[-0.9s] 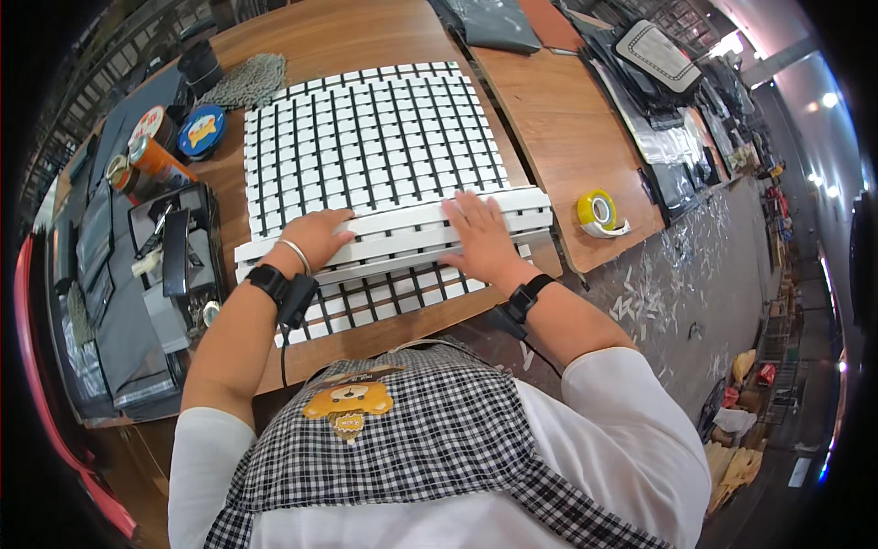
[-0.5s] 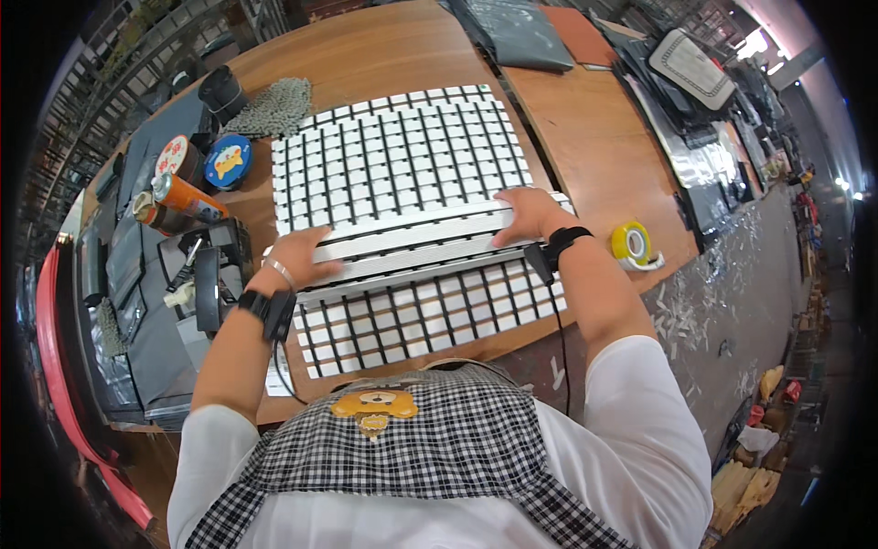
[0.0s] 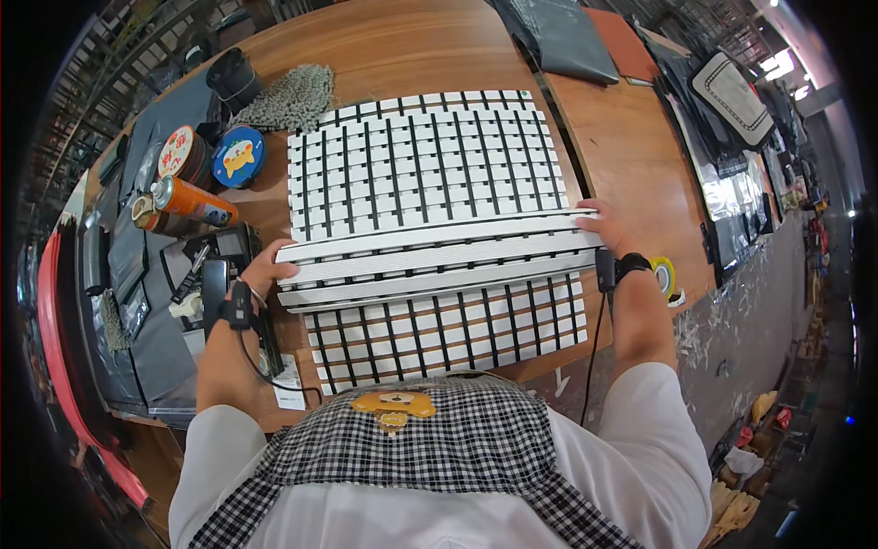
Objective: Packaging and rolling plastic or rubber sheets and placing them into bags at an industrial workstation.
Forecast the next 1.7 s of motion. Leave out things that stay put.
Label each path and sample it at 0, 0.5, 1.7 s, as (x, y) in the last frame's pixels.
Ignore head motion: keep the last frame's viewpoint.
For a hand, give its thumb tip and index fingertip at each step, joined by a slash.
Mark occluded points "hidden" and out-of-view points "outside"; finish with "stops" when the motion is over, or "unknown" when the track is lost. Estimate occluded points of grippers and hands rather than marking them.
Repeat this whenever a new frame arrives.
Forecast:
partly rolled white slatted mat with black strips: (434, 231) (435, 250) (428, 295)
left hand: (297, 267)/(299, 244) (290, 276)/(307, 269) (273, 295)/(291, 305)
right hand: (575, 226)/(581, 210) (585, 233)/(574, 235) (514, 312)/(524, 278)

